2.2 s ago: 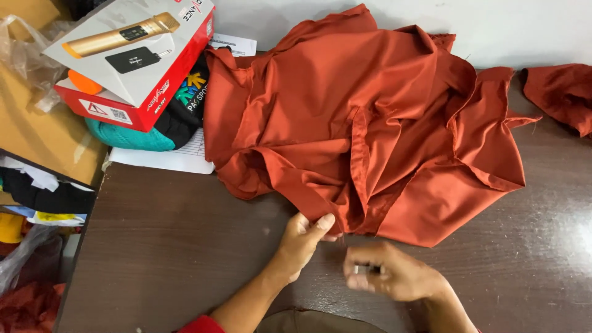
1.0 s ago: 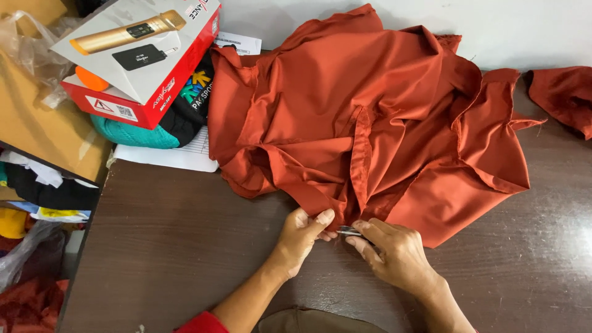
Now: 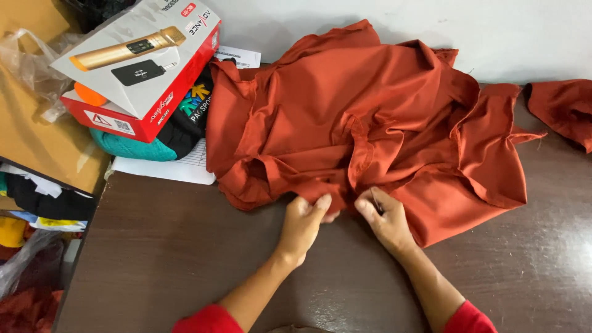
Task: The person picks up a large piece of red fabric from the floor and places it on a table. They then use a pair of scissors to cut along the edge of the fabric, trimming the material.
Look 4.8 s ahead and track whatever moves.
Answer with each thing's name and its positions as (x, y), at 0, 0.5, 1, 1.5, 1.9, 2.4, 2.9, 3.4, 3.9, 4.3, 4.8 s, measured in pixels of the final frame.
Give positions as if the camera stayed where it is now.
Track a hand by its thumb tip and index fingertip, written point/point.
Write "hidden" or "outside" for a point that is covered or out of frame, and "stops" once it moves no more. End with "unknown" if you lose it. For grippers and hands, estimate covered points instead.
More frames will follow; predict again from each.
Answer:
large rust-red shirt: (363, 137) (366, 127) stops
small metal thread snips: (376, 203) (366, 189) (349, 228) (364, 195) (379, 195) (389, 195) (386, 192) (373, 204) (381, 185) (367, 190) (366, 191)
left hand: (329, 195)/(332, 194) (330, 183)/(334, 187) (332, 171)/(328, 185) (339, 177)/(337, 193) (353, 191)/(343, 173) (344, 198)/(347, 179) (338, 181)/(340, 179) (341, 185)/(343, 184) (334, 178)/(339, 179) (337, 181)/(342, 181) (343, 187)/(346, 184)
right hand: (356, 201)/(354, 202) (351, 185)/(349, 185) (329, 225)/(330, 228) (351, 194)/(359, 176) (360, 188)/(359, 185) (373, 185)/(366, 198) (369, 184)/(370, 183) (355, 195)/(355, 195) (369, 191)/(370, 184) (360, 195)/(367, 184) (360, 194)/(363, 185)

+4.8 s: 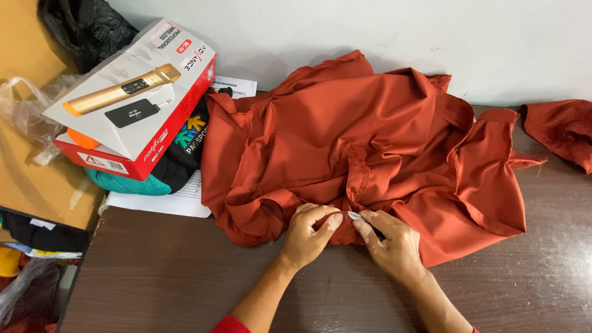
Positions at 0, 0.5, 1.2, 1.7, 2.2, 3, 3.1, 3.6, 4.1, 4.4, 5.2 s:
small metal thread snips: (363, 220) (369, 232) (384, 227) (360, 214) (360, 219) (359, 220) (360, 220) (364, 221) (377, 215) stops
left hand: (339, 217)/(342, 213) (337, 222)/(344, 216) (340, 217)/(344, 211) (334, 207)/(341, 201) (338, 210)/(346, 206) (333, 211)/(341, 218) (335, 211)/(341, 219) (340, 212)/(343, 223) (345, 214)/(348, 226) (346, 213)/(344, 226) (334, 207)/(337, 203)
right hand: (356, 223)/(360, 213) (353, 227)/(352, 216) (360, 219)/(360, 231) (355, 216)/(354, 227) (355, 218)/(356, 232) (353, 225)/(360, 222) (354, 225)/(361, 225) (358, 225)/(364, 225) (360, 218)/(361, 213) (370, 223)/(369, 233) (365, 220)/(368, 224)

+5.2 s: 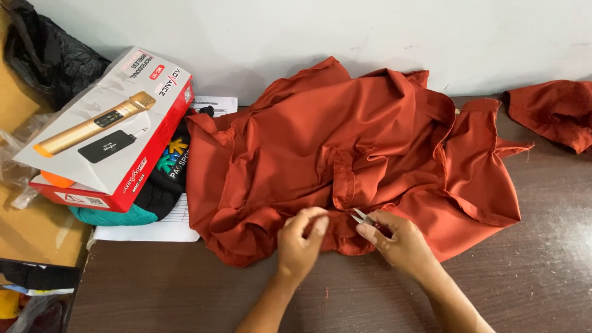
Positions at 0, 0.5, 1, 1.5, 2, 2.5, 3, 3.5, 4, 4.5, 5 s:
large rust-red shirt: (348, 163) (347, 164) (343, 163) (346, 164) (349, 172) (351, 171) (356, 182) (356, 193) (354, 192) (352, 181) (354, 176)
small metal thread snips: (365, 220) (358, 227) (358, 225) (368, 240) (432, 186) (387, 204) (366, 222) (381, 213) (405, 178) (374, 196) (354, 202)
left hand: (324, 219)/(326, 215) (324, 217)/(328, 212) (321, 214)/(324, 206) (310, 210)/(315, 205) (293, 284)/(286, 288) (311, 296)/(303, 293) (320, 254)/(303, 245) (328, 223)/(313, 217) (348, 197)/(359, 173) (348, 175)/(348, 175) (346, 168)/(349, 170)
right hand: (357, 229)/(361, 232) (344, 232)/(345, 228) (345, 236)/(350, 232) (348, 237)/(350, 237) (424, 183)/(430, 199) (390, 196)/(389, 191) (357, 231)/(365, 221) (366, 217)/(367, 227) (387, 174)/(373, 177) (387, 174)/(357, 180) (356, 187)/(343, 202)

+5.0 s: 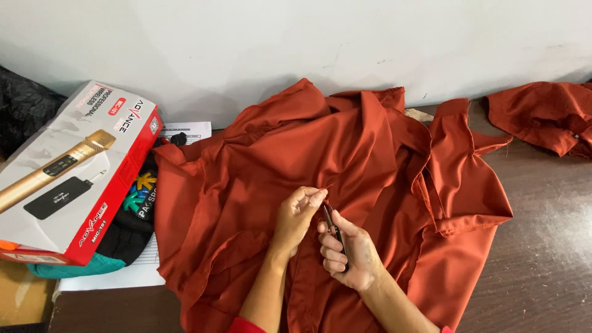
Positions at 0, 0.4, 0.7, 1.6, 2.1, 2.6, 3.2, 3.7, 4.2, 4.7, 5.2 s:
small metal thread snips: (333, 228) (334, 227) (333, 225) (341, 219) (347, 217) (331, 225) (382, 199) (369, 197) (358, 213) (334, 235) (335, 234)
left hand: (321, 193)/(326, 195) (325, 199)/(330, 193) (324, 200)/(329, 192) (306, 191)/(308, 192) (296, 186)/(299, 185) (315, 199)/(318, 202) (323, 194)/(323, 192) (336, 203)/(336, 200) (340, 214)/(342, 207) (326, 202)/(329, 204) (326, 203)/(327, 208)
right hand: (334, 212)/(322, 229) (332, 207)/(323, 223) (333, 207)/(324, 221) (347, 201)/(328, 217) (353, 201)/(338, 215) (333, 209)/(317, 229) (388, 186)/(364, 198) (345, 204)/(345, 205) (340, 203)/(340, 207) (336, 215)/(318, 234) (335, 213)/(322, 231)

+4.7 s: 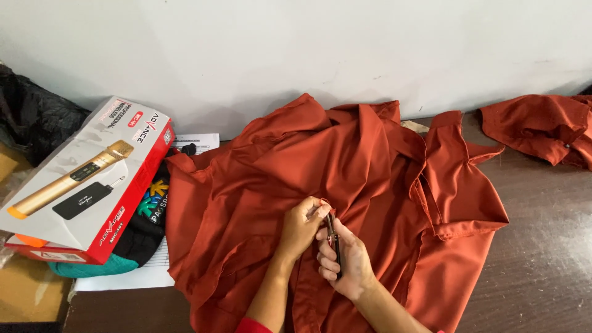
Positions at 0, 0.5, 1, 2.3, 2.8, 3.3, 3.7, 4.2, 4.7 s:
large rust-red shirt: (332, 211) (332, 212) (332, 213) (341, 214) stops
small metal thread snips: (333, 238) (334, 237) (335, 236) (331, 235) (334, 228) (336, 234) (356, 222) (381, 205) (349, 225)
left hand: (326, 207)/(328, 209) (326, 207)/(327, 212) (326, 208)/(327, 212) (304, 236)/(306, 238) unknown
right hand: (335, 219)/(318, 237) (334, 217)/(323, 234) (333, 217)/(324, 235) (334, 218)/(322, 237) (338, 213)/(320, 230) (337, 214)/(319, 228) (349, 210)/(338, 226) (373, 197)/(363, 209) (336, 227)/(333, 243)

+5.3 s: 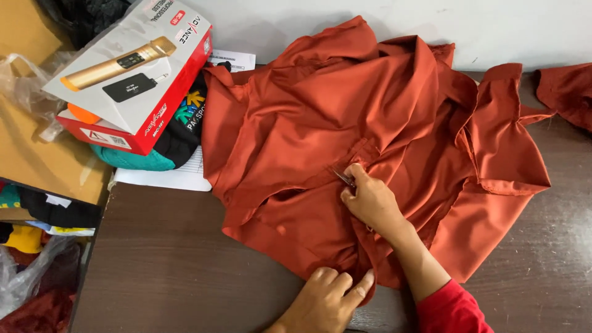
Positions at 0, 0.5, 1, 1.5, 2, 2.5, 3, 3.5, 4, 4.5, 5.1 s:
large rust-red shirt: (370, 155) (367, 156) (374, 164) (374, 142) (366, 149) stops
small metal thread snips: (346, 179) (399, 158) (338, 251) (408, 171) (338, 203) (318, 229) (334, 199) (343, 201) (352, 204) (355, 191) (341, 201)
left hand: (353, 292)/(370, 274) (353, 295)/(384, 281) (240, 234)/(271, 228) (296, 195)/(303, 195) (288, 201)/(280, 221) (292, 198)/(284, 216) (292, 201)/(290, 210) (301, 207)/(292, 218) (311, 214)/(315, 213) (312, 219)/(297, 230) (314, 221)/(318, 211)
right hand: (345, 191)/(348, 178) (388, 176)/(380, 163) (333, 247)/(331, 229) (390, 160)/(385, 170) (320, 202)/(315, 201) (300, 224)/(297, 226) (325, 205)/(321, 205) (323, 202)/(328, 206) (329, 200)/(338, 203) (335, 194)/(331, 202) (322, 205)/(322, 213)

